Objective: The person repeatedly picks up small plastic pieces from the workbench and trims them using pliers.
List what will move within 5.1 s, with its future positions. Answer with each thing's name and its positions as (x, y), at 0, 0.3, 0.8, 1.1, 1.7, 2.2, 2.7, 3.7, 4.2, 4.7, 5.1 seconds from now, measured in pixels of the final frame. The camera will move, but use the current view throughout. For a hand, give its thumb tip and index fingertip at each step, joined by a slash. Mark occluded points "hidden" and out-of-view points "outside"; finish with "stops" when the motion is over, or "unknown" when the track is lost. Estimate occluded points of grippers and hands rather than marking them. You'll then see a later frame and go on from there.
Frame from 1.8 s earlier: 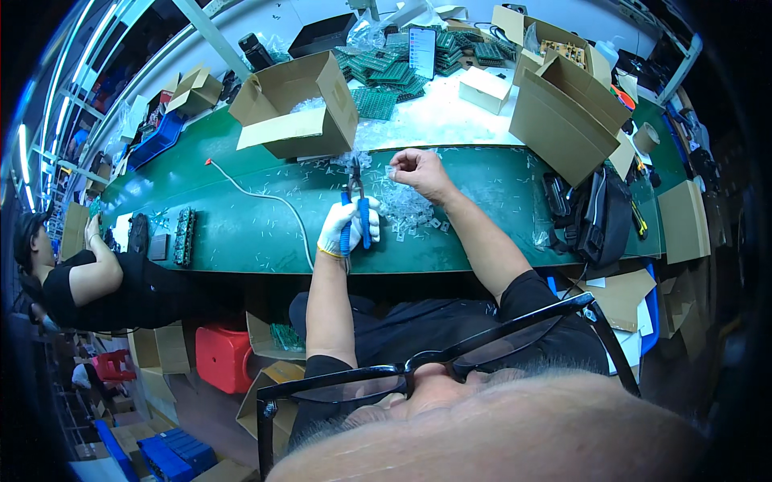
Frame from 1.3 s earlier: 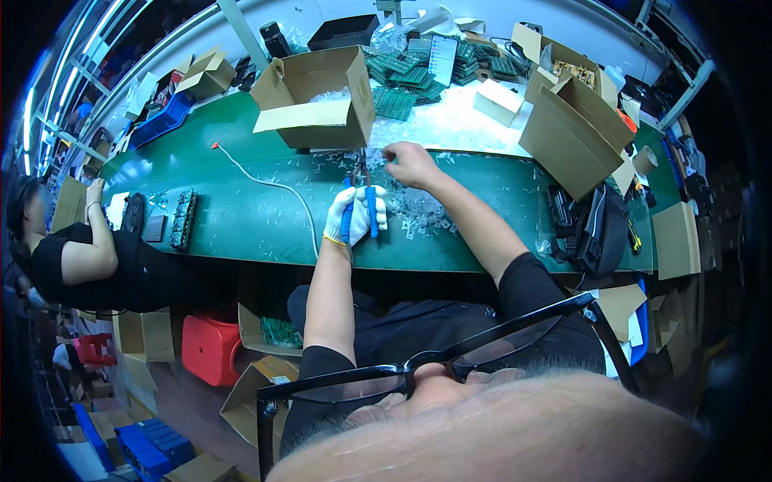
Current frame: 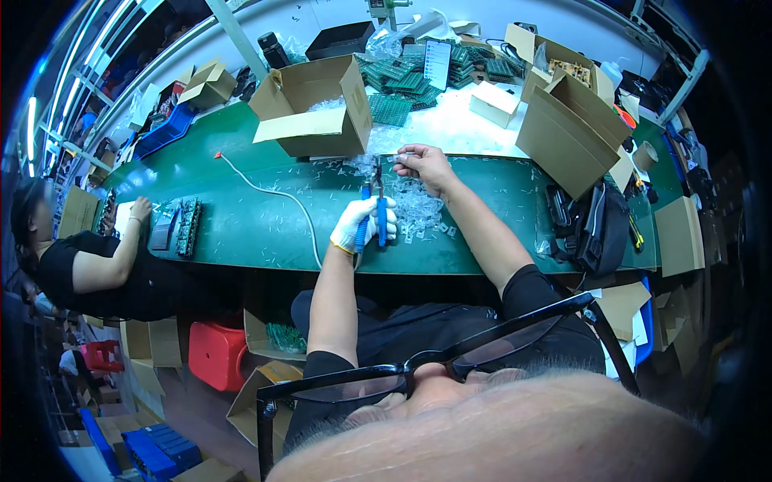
small clear plastic piece: hidden hidden hidden hidden hidden (406, 158) (403, 166) (406, 164) (403, 167) (397, 172) (397, 171)
left hand: (377, 199)/(393, 204) (383, 202)/(396, 207) (386, 209)/(394, 212) (379, 205)/(389, 209) (350, 196)/(382, 197) (356, 196)/(386, 200) (386, 206)/(399, 210) stops
right hand: (399, 156)/(397, 153) (396, 164)/(393, 161) (396, 165)/(396, 165) (399, 169)/(400, 169) (401, 157)/(396, 153) (406, 160)/(405, 157) (407, 170)/(405, 146) (412, 168)/(402, 158) (406, 173)/(401, 158) (404, 168)/(406, 163) (397, 172)/(403, 166)

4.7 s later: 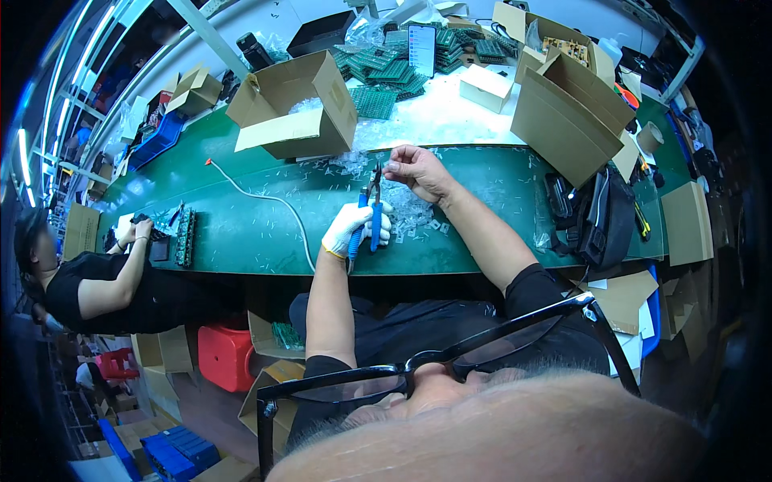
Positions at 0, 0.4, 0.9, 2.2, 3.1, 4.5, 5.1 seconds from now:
left hand: (371, 208)/(388, 208) (372, 209)/(388, 208) (379, 215)/(385, 214) (366, 206)/(386, 205) (368, 206)/(388, 207) (379, 212)/(387, 212) (354, 202)/(378, 201)
right hand: (390, 165)/(392, 160) (384, 170)/(390, 163) (385, 173)/(390, 167) (391, 164)/(389, 160) (393, 164)/(383, 162) (389, 168)/(388, 166) (404, 178)/(400, 171)

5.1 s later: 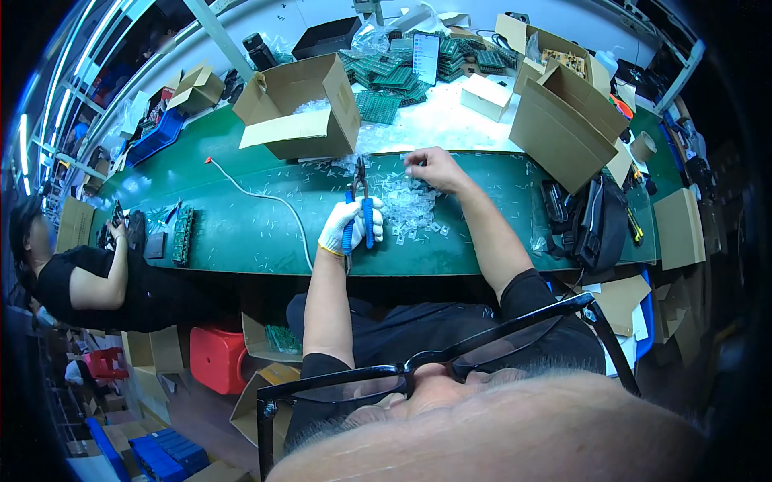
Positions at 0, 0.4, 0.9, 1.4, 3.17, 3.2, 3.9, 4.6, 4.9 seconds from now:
blue-handled pliers: (358, 205) (360, 204) (362, 205) (373, 210) (370, 209) (370, 209) (367, 208) (373, 208) (374, 212)
small clear plastic piece: hidden hidden (410, 154) (387, 168) (393, 171) (393, 170) hidden hidden hidden
small clear plastic piece: hidden hidden hidden hidden hidden hidden (412, 160) (393, 167) (387, 165)
left hand: (356, 203)/(379, 203) (360, 200)/(382, 201) (360, 201)/(382, 203) (373, 205)/(389, 210) (377, 208)/(387, 211) (375, 207)/(387, 210) (368, 206)/(385, 207) (375, 205)/(389, 209) (375, 207)/(390, 210)
right hand: (406, 182)/(401, 174) (412, 160)/(411, 159) (413, 164)/(411, 155) (389, 171)/(389, 159) (395, 172)/(396, 161) (396, 172)/(397, 161) (417, 166)/(413, 161) (396, 161)/(393, 157) (392, 163)/(390, 158)

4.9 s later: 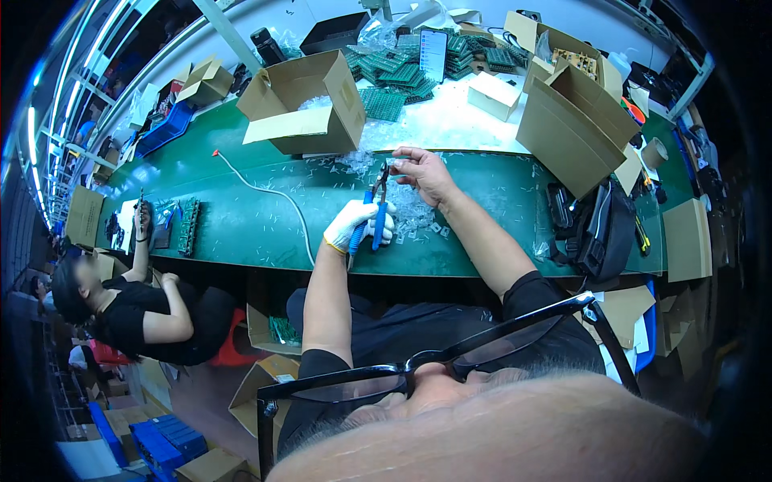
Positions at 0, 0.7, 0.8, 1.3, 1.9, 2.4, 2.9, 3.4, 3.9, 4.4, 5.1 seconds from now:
small clear plastic piece: (390, 163) (390, 163) (389, 163) (393, 167) (408, 191) hidden hidden hidden hidden hidden hidden
small clear plastic piece: hidden hidden hidden hidden hidden hidden hidden hidden (411, 152) (382, 168) (389, 167)
right hand: (395, 161)/(393, 156) (392, 166)/(392, 161) (392, 167)/(391, 162) (397, 170)/(395, 167) (412, 196)/(410, 192) (425, 158)/(424, 156) (421, 163)/(422, 163) (420, 163)/(409, 158) (410, 149)/(408, 149) (383, 169)/(377, 162) (391, 167)/(393, 160)

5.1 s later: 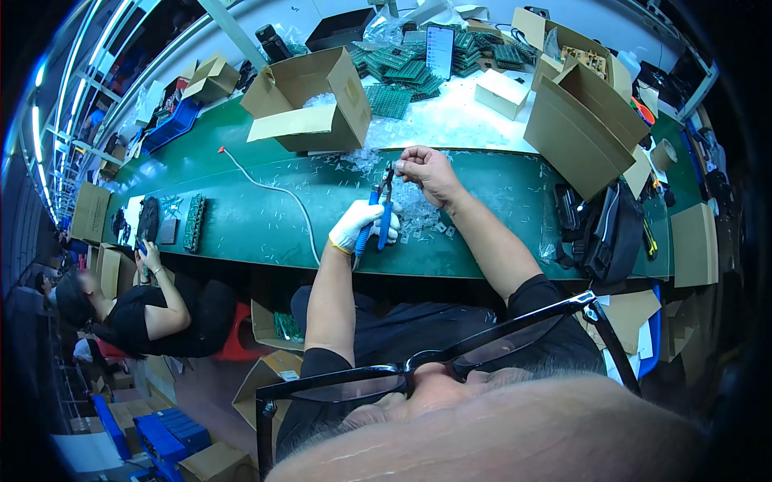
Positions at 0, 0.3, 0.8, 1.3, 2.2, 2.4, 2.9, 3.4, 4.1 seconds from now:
blue-handled pliers: (381, 208) (382, 208) (383, 210) (372, 210) (337, 211) (338, 211) (343, 207) (341, 208) (335, 211)
handful of clear plastic pieces: hidden hidden hidden (419, 209) (418, 204) (418, 201) (421, 194) (431, 157) (298, 90)
left hand: (382, 205)/(397, 209) (383, 204)/(398, 208) (390, 209)/(399, 212) (383, 213)/(389, 212) (323, 204)/(360, 197) (327, 202)/(362, 197) (331, 201)/(369, 198) (332, 202)/(366, 200) (322, 204)/(361, 202)
right hand: (398, 165)/(400, 158) (401, 160)/(402, 154) (402, 167)/(405, 160) (405, 178)/(406, 176) (400, 229)/(398, 195) (404, 209)/(404, 192) (410, 199)/(414, 190) (413, 145)/(416, 148) (291, 108)/(300, 84)

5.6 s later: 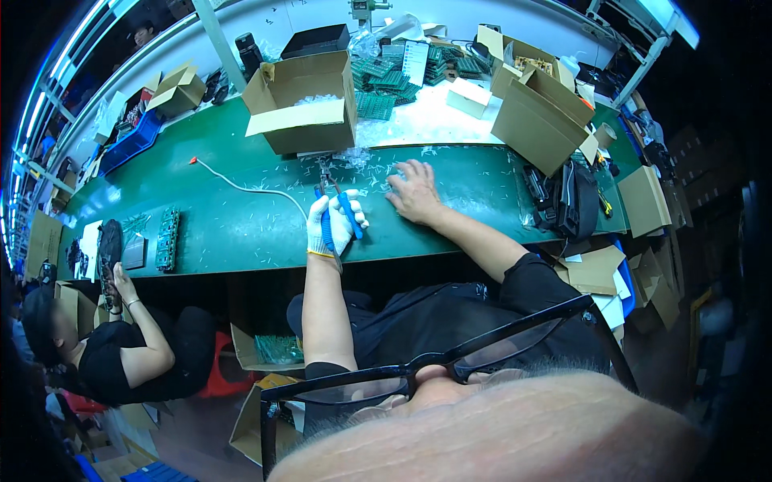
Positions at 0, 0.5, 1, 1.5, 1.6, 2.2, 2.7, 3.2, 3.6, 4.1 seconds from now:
blue-handled pliers: (333, 202) (336, 203) (337, 203) (337, 203) (339, 200) (342, 198) (310, 206) (316, 203) (321, 203) (324, 203)
handful of clear plastic pieces: (405, 186) (422, 192) (420, 193) (412, 187) (412, 176) (294, 70) hidden hidden hidden hidden
handful of clear plastic pieces: hidden hidden hidden hidden hidden (417, 197) (417, 197) (404, 186) (440, 193) (407, 181)
left hand: (320, 196)/(355, 191) (324, 195)/(358, 191) (324, 194)/(360, 191) (325, 193)/(361, 190) (326, 192)/(361, 188) (332, 189)/(367, 189) (288, 207)/(329, 185) (296, 201)/(337, 186) (302, 199)/(343, 187) (306, 197)/(347, 186)
right hand: (390, 193)/(391, 178) (409, 190)/(414, 181) (409, 190)/(416, 182) (402, 183)/(402, 177) (401, 172)/(404, 168) (291, 76)/(292, 71) (329, 152)/(336, 146) (395, 189)/(397, 184) (436, 196)/(438, 182) (389, 183)/(394, 162)

